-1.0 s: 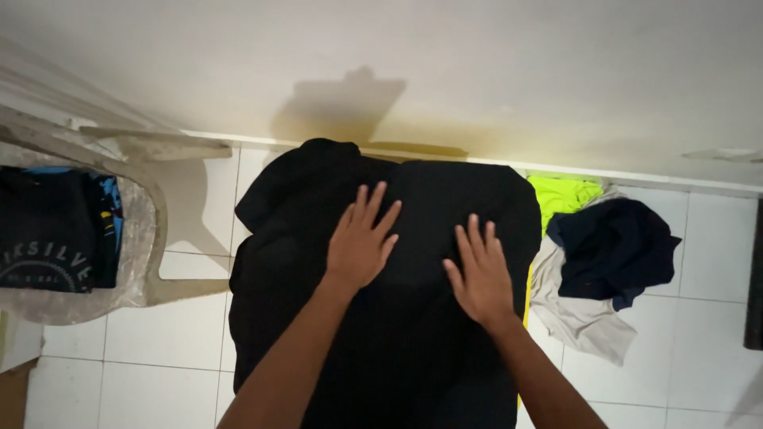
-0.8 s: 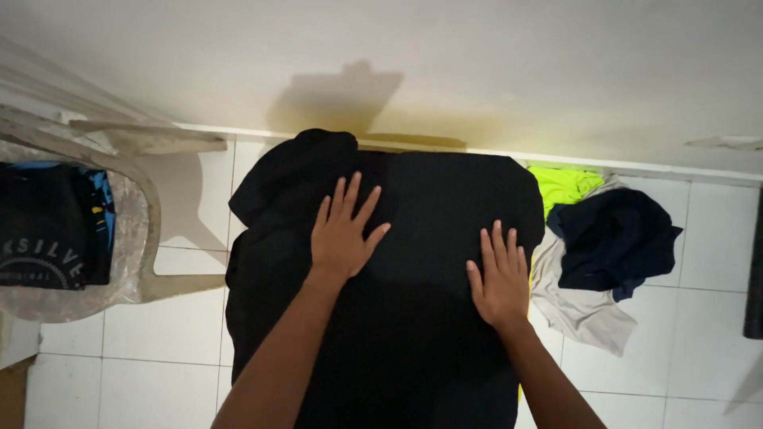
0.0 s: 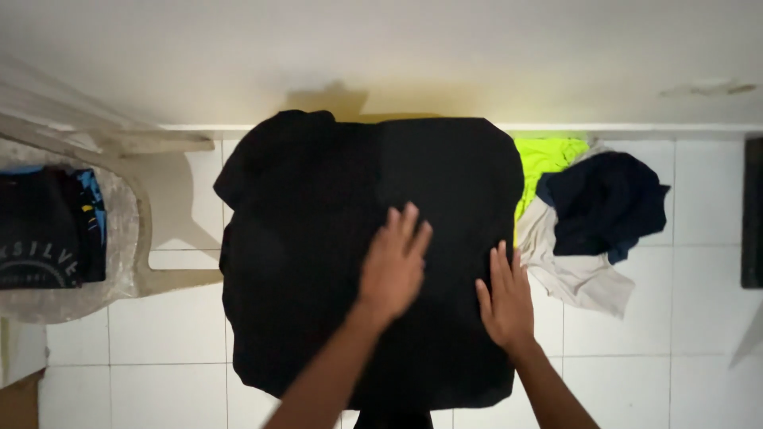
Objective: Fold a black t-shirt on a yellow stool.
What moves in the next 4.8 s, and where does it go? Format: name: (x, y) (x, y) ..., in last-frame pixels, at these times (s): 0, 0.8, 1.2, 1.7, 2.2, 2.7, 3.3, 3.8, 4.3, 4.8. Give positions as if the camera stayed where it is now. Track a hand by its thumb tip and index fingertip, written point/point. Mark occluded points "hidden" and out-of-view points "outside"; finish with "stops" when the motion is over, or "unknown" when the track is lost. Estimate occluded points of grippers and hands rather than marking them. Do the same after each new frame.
left hand: (417, 262)/(425, 224) (467, 348)/(462, 313) (468, 353)/(464, 317) (476, 350)/(470, 312) (482, 333)/(473, 314) (498, 296)/(492, 290) (460, 293)/(453, 286) (484, 295)/(478, 290) (489, 296)/(482, 290) (499, 304)/(492, 297)
right hand: (480, 282)/(496, 248) (479, 325)/(505, 297) (481, 331)/(509, 303) (487, 328)/(514, 301) (497, 326)/(514, 298) (495, 330)/(498, 315) (507, 299)/(513, 287) (521, 273)/(527, 270) (508, 256)/(516, 257) (523, 276)/(528, 277)

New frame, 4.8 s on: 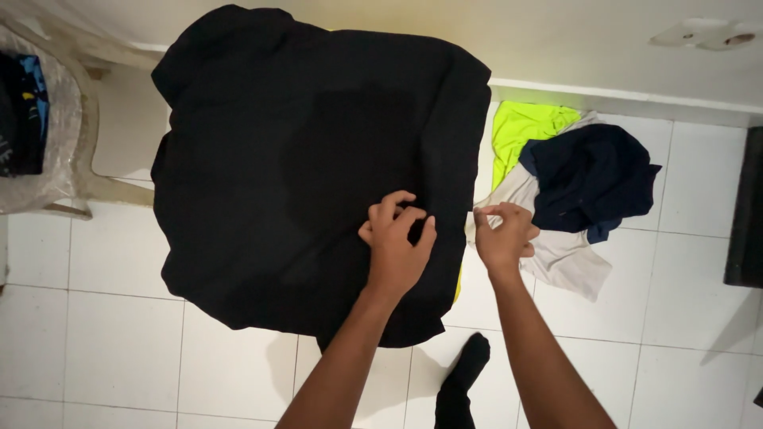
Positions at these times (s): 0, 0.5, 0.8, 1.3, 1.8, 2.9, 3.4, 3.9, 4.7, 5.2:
black t-shirt: (315, 176) (312, 175) (312, 175) (312, 174) (319, 173) (327, 157) (324, 162) (318, 160) (318, 171) (329, 164)
left hand: (432, 226)/(427, 220) (461, 249)/(461, 235) (459, 267)/(454, 249) (468, 208)/(458, 176) (457, 159)/(448, 122) (462, 148)/(452, 110) (454, 157)/(448, 114) (450, 165)/(443, 120) (448, 189)/(456, 143) (427, 270)/(441, 238)
right hand: (474, 216)/(480, 218) (461, 208)/(470, 211) (482, 220)/(486, 221) (488, 195)/(500, 171) (503, 129)/(511, 106) (520, 72)/(523, 59) (455, 140)/(451, 105) (458, 188)/(464, 153) (441, 306)/(452, 288) (450, 320)/(453, 326)

